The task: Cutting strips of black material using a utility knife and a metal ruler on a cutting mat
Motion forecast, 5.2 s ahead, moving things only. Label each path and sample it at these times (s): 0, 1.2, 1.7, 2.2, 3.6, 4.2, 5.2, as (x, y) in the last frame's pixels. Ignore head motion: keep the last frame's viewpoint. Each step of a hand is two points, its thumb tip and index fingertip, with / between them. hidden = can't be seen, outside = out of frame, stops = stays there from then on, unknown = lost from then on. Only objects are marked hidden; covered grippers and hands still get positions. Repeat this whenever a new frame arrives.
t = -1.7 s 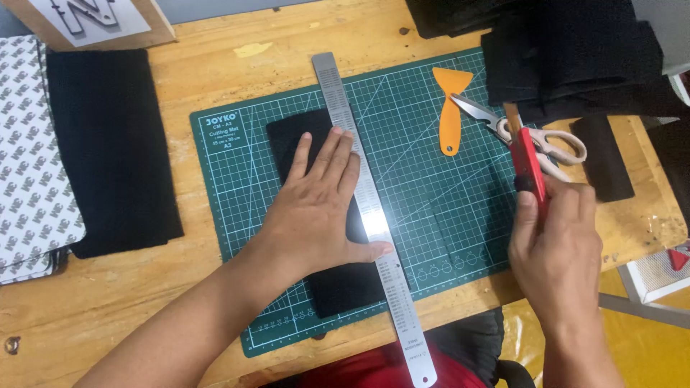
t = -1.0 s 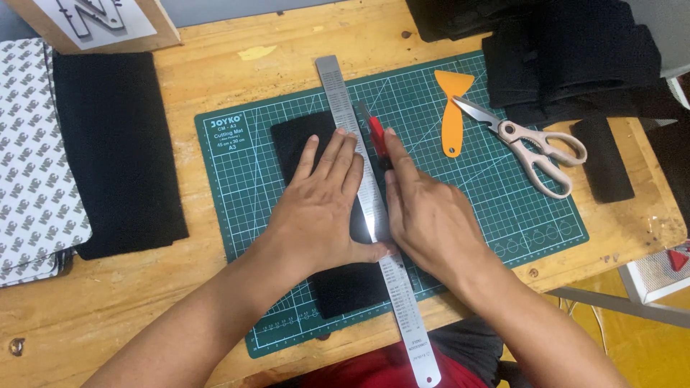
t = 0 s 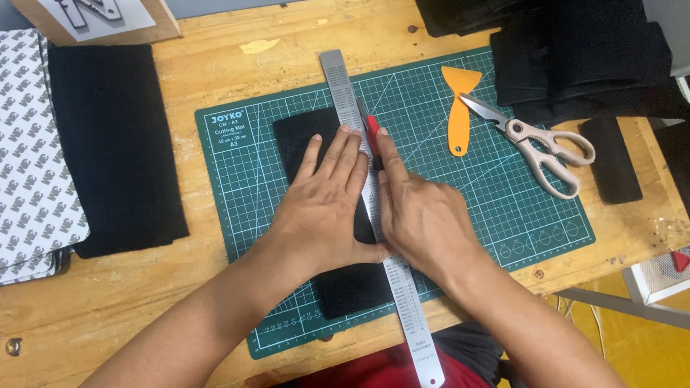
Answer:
red utility knife: (375, 145) (390, 174) (376, 144) (375, 144) (377, 143) (374, 144) (382, 156)
right hand: (379, 181)/(384, 128) (401, 219)/(402, 165) (384, 178)/(388, 125) (381, 179)/(383, 129) (386, 179)/(388, 128) (381, 179)/(382, 130) (388, 199)/(389, 148)

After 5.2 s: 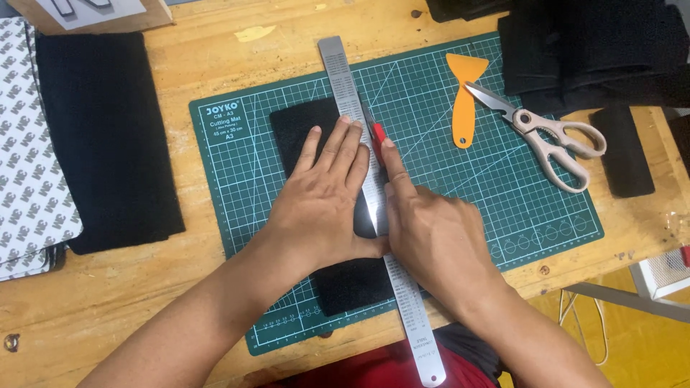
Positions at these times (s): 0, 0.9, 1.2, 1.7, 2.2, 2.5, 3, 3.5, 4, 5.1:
red utility knife: (383, 149) (409, 168) (410, 169) (408, 173) (413, 174) (479, 182) (503, 187) stops
left hand: (399, 249)/(367, 142) (401, 214)/(368, 145) (371, 189)/(365, 139) (369, 189)/(363, 134) (371, 188)/(365, 133) (377, 194)/(361, 133) (379, 193)/(364, 131) (379, 193)/(364, 130) (380, 193)/(364, 130) (390, 213)/(366, 130)
right hand: (389, 193)/(390, 140) (417, 209)/(428, 148) (418, 212)/(432, 151) (417, 217)/(430, 155) (425, 217)/(433, 156) (486, 221)/(503, 185) (425, 330)/(426, 286) (426, 338)/(416, 311) stops

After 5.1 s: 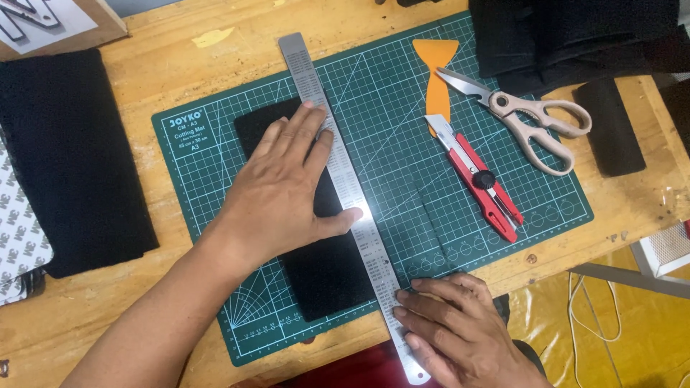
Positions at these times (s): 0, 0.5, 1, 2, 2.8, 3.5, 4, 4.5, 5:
red utility knife: (478, 179) (478, 179) (478, 179) (399, 152) (342, 133) (341, 135) (341, 137) (347, 150) (356, 169)
left hand: (363, 215)/(333, 130) (374, 236)/(335, 126) (372, 239)/(334, 126) (373, 238)/(334, 126) (367, 236)/(333, 128) (365, 237)/(334, 127) (366, 235)/(334, 127) stops
right hand: (405, 336)/(396, 315) (405, 334)/(396, 313) (484, 248)/(506, 216) (416, 193)/(414, 138) (357, 173)/(354, 114) (351, 179)/(350, 121) (354, 185)/(350, 131) (360, 202)/(356, 142) (362, 222)/(363, 162)

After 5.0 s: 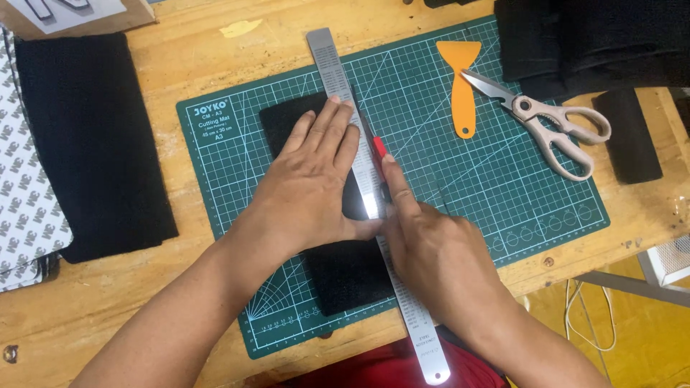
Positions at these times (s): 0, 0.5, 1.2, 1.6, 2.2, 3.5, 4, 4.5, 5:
red utility knife: (385, 164) (395, 188) (408, 218) (411, 230) (416, 248) (406, 279) (410, 274) (416, 268) (433, 247)
thin black trimmed strip: hidden (370, 144) (379, 155) stops
left hand: (391, 231)/(358, 123) (390, 232)/(358, 122) (390, 231)/(357, 123) (388, 230)/(357, 122) (389, 231)/(358, 121) (380, 236)/(374, 153) (386, 227)/(387, 194) (402, 269)/(383, 191) (403, 271)/(383, 189)
right hand: (386, 217)/(390, 157) (399, 245)/(398, 183) (409, 281)/(415, 218) (415, 288)/(419, 229) (421, 314)/(430, 253) (411, 318)/(431, 285) (412, 318)/(432, 283) (420, 318)/(439, 271) (438, 298)/(453, 243)

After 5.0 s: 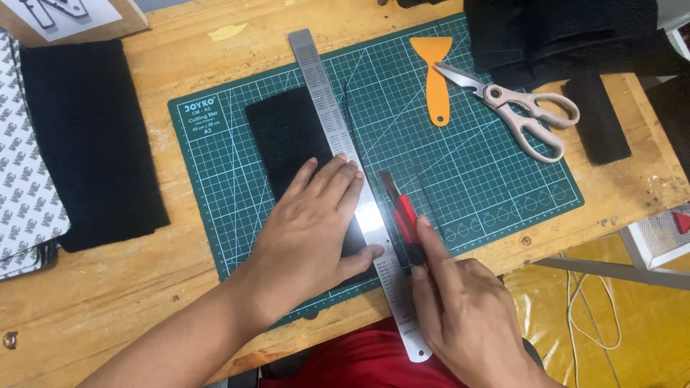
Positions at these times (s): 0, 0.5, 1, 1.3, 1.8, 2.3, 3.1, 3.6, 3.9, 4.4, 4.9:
red utility knife: (409, 225) (393, 218) (390, 213) (389, 211) (386, 212) (396, 231) (407, 266) (414, 279) (414, 279) (413, 279) (423, 301)
thin black trimmed strip: (357, 145) (357, 145) (351, 121) (353, 134) (353, 135) (356, 136) stops
left hand: (385, 252)/(363, 175) (386, 252)/(364, 174) (385, 249)/(364, 174) (384, 250)/(363, 175) (387, 248)/(363, 174) (386, 250)/(364, 176) (384, 250)/(364, 174) (385, 251)/(364, 175) (388, 256)/(364, 176) (390, 266)/(363, 173) (391, 265)/(364, 171)
right hand: (417, 276)/(428, 221) (404, 265)/(408, 212) (399, 259)/(402, 205) (398, 258)/(402, 205) (397, 260)/(397, 207) (404, 284)/(407, 228) (419, 322)/(421, 265) (425, 334)/(426, 279) (429, 335)/(429, 280) (426, 336)/(427, 281) (440, 354)/(438, 305)

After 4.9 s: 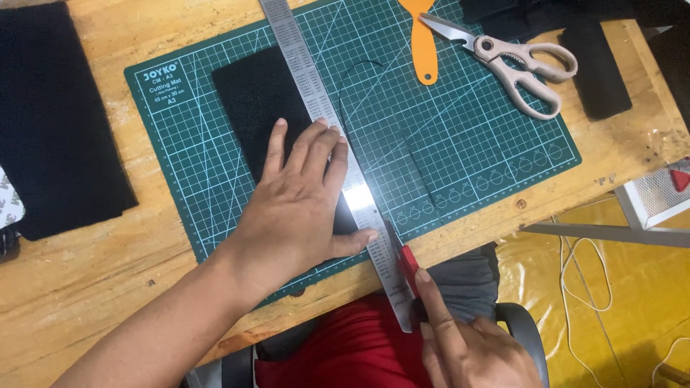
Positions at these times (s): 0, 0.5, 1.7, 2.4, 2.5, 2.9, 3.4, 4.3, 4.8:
red utility knife: (413, 273) (421, 291) (477, 127) (477, 127) (477, 127) (476, 125) (491, 125) (381, 163) (366, 164)
thin black trimmed strip: (341, 103) (341, 104) (371, 110) (370, 119) stops
right hand: (432, 326)/(429, 276) (443, 343)/(437, 296) (366, 169)/(368, 148) (410, 143)/(421, 103) (460, 140)/(483, 99) (488, 166)/(511, 137) (497, 164)/(523, 153) (398, 219)/(404, 164) (388, 220)/(386, 169)

